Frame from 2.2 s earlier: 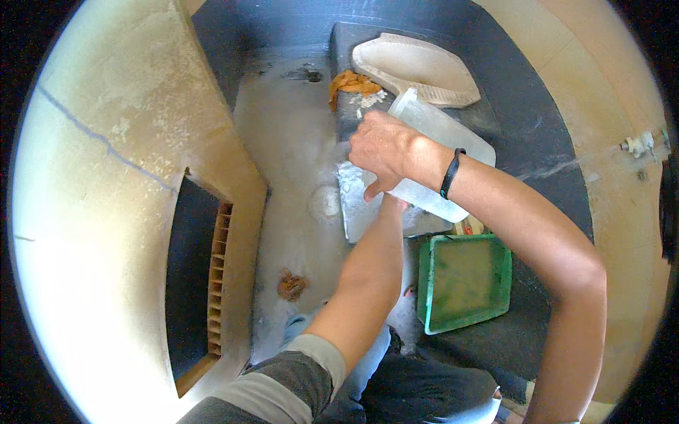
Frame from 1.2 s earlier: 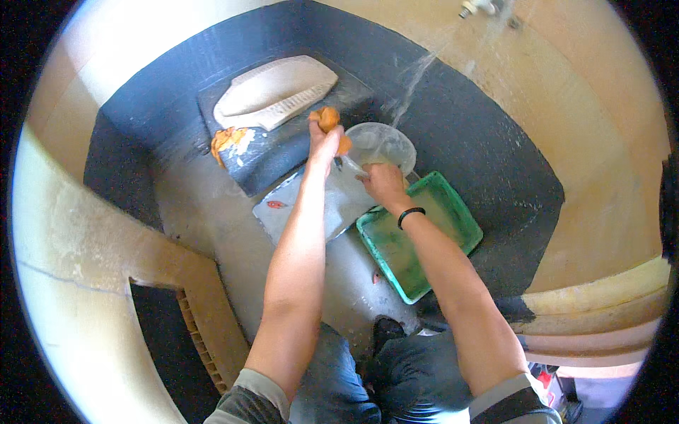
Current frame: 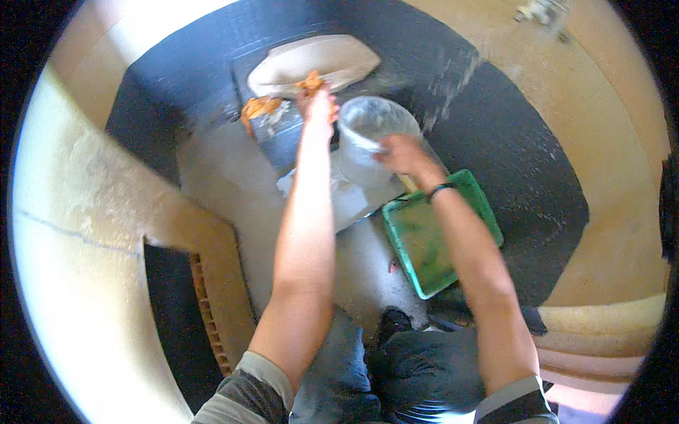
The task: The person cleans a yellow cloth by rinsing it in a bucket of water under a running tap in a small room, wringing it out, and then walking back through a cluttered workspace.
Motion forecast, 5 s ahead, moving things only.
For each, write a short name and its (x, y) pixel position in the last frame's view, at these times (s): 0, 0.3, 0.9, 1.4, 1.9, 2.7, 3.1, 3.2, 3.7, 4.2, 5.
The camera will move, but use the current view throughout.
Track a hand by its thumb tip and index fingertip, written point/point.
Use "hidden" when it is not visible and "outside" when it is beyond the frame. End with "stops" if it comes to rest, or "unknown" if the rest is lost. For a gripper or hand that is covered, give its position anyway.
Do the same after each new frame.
translucent plastic bucket: (376, 140) (401, 152) (298, 169) (349, 159) (405, 153) (407, 148) (417, 149) (415, 150) (420, 149) (399, 155) (400, 153)
yellow-orange cloth: (314, 89) (292, 133) hidden hidden (390, 115) (410, 152) (410, 152) (410, 152) (410, 152) (402, 163) (402, 166)
left hand: (334, 84)/(329, 89) (320, 132)/(302, 131) (330, 230)/(329, 222) (320, 217)/(315, 211) (383, 134)/(372, 105) (401, 136)/(399, 122) (413, 124)/(411, 110) (411, 134)/(410, 122) (388, 138)/(372, 126) (382, 147)/(379, 139) (382, 147)/(374, 136)
right hand: (385, 158)/(390, 149) (403, 153)/(403, 142) (260, 191)/(273, 155) (332, 163)/(339, 135) (393, 188)/(399, 182) (388, 179)/(403, 178) (389, 176)/(407, 176) (388, 177)/(405, 175) (397, 163)/(404, 160) (416, 114)/(411, 116) (436, 116)/(415, 125)

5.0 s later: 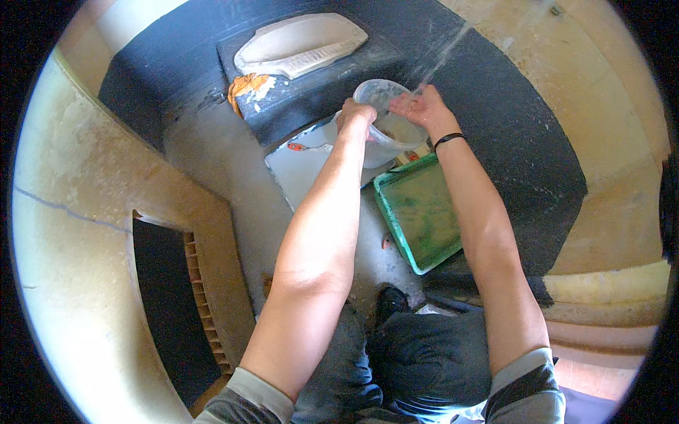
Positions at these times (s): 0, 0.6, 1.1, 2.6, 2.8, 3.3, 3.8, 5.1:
translucent plastic bucket: (384, 122) (382, 124) (403, 123) (402, 121) (401, 118) (402, 124) (396, 120) (392, 122)
yellow-orange cloth: (387, 129) (387, 131) (402, 127) (405, 135) (403, 136) (400, 139) (390, 130) (391, 125)
left hand: (365, 116)/(356, 106) (366, 126)/(361, 112) (376, 124)/(368, 122) (381, 119)/(367, 102) (384, 118)/(370, 101) (378, 117)/(365, 103) (369, 105)/(357, 104) (378, 120)/(380, 121)
right hand: (421, 83)/(398, 94) (404, 106)/(397, 109) (402, 104)/(399, 105) (389, 103)/(382, 106) (389, 94)/(374, 100) (377, 87)/(363, 98) (393, 93)/(379, 98) (461, 89)/(432, 91)

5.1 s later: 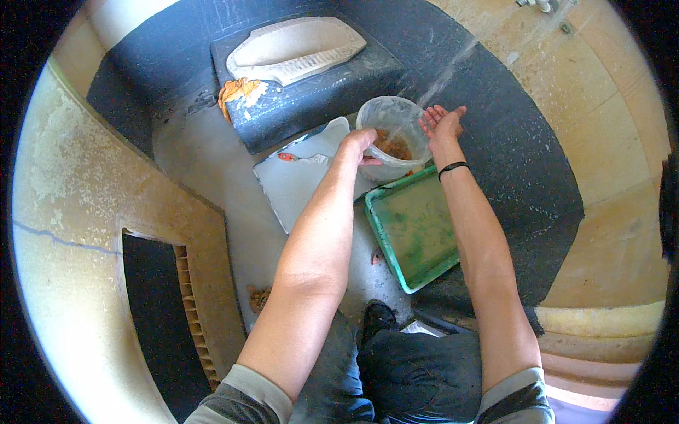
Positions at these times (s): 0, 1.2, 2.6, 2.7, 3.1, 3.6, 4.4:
left hand: (379, 134)/(380, 135) (379, 132)/(379, 134) (378, 137)/(377, 137) (380, 138)/(378, 137) (381, 139)/(378, 135) (379, 139)/(376, 137) (367, 120)/(345, 121)
right hand: (464, 107)/(435, 107) (435, 100)/(430, 108) (433, 125)/(433, 130) (435, 126)/(435, 130) (435, 124)/(435, 128) (435, 127)/(435, 129) (429, 125)/(427, 128)

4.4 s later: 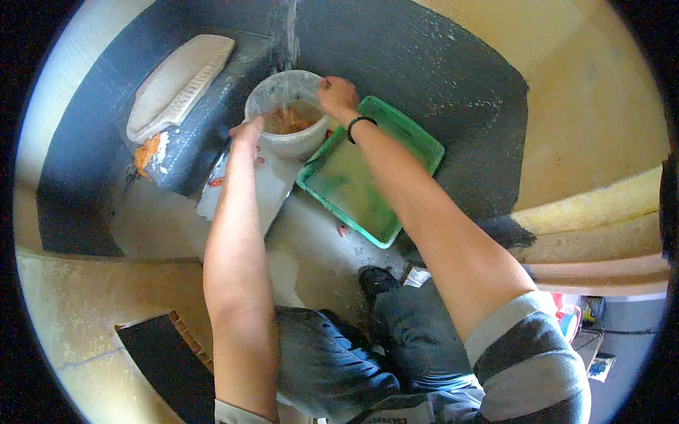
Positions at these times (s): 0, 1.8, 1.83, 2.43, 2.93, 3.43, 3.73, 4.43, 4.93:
translucent plastic bucket: (289, 112) (288, 97) (281, 99) (204, 157) (182, 155) (182, 160) (178, 157) (173, 163) (171, 164)
yellow-orange cloth: (289, 121) (291, 103) (283, 107) (208, 174) (187, 164) (191, 171) (182, 168) (178, 174) (176, 174)
left hand: (263, 111)/(249, 122) (271, 127)/(271, 125) (268, 128)/(267, 126) (201, 204)/(208, 196) (186, 198)/(195, 190) (191, 199)/(199, 192) (191, 195)/(197, 187) (187, 201)/(194, 196) (184, 202)/(190, 192)
right hand: (324, 82)/(325, 86) (335, 75)/(339, 91) (334, 82)/(339, 95) (297, 151)/(303, 143) (306, 111)/(298, 113) (302, 96)/(302, 100) (316, 77)/(317, 80) (330, 123)/(335, 121) outside

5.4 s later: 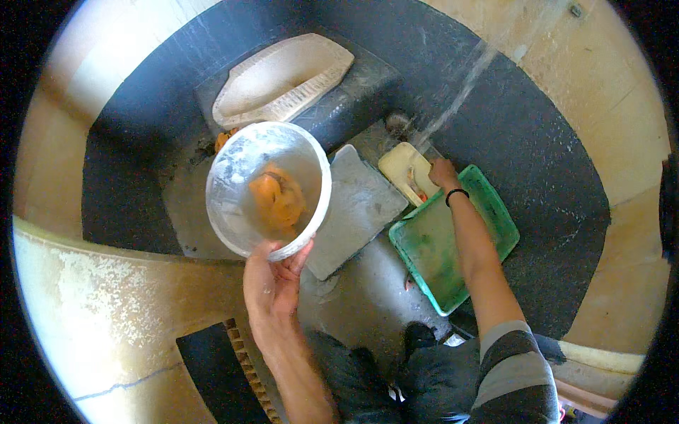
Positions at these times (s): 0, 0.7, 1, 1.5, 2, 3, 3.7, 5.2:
translucent plastic bucket: (268, 191) (287, 243) (309, 251) (315, 221) (368, 241) (574, 379) hidden hidden
yellow-orange cloth: (278, 198) (285, 252) (291, 253) (287, 238) (353, 280) (562, 396) hidden hidden
tap handle: outside outside (493, 25) (467, 15) (467, 15) hidden hidden hidden
left hand: (276, 242)/(279, 228) (289, 320)/(286, 287) (298, 382)/(291, 318) (275, 375)/(261, 313) (323, 348)/(342, 320) (579, 403)/(559, 387) unknown
right hand: (431, 166)/(431, 164) outside (483, 28)/(491, 27) (483, 219)/(480, 203) outside unknown

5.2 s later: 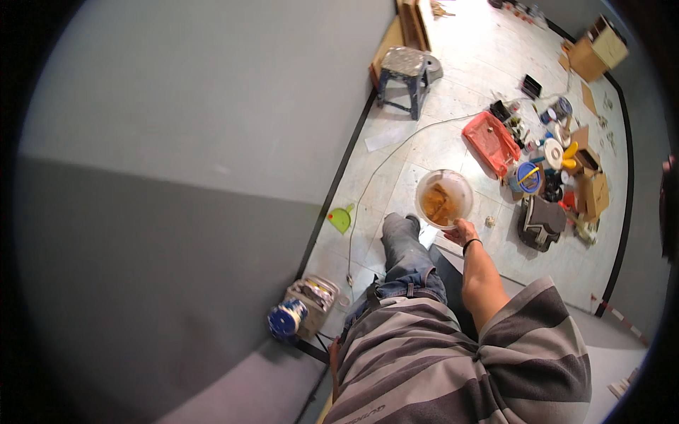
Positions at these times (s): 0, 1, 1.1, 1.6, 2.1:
translucent plastic bucket: (443, 199) (507, 182) (512, 167) (535, 67) (535, 17)
yellow-orange cloth: (438, 204) (502, 178) (507, 163) (531, 65) (535, 17)
left hand: (332, 336)/(321, 340) (384, 92)/(373, 94) (386, 76)/(378, 81) outside (440, 4)/(437, 7)
right hand: (455, 221)/(451, 221) (500, 189)/(494, 186) (504, 166)/(498, 165) (523, 61)/(524, 70) (534, 20)/(530, 19)

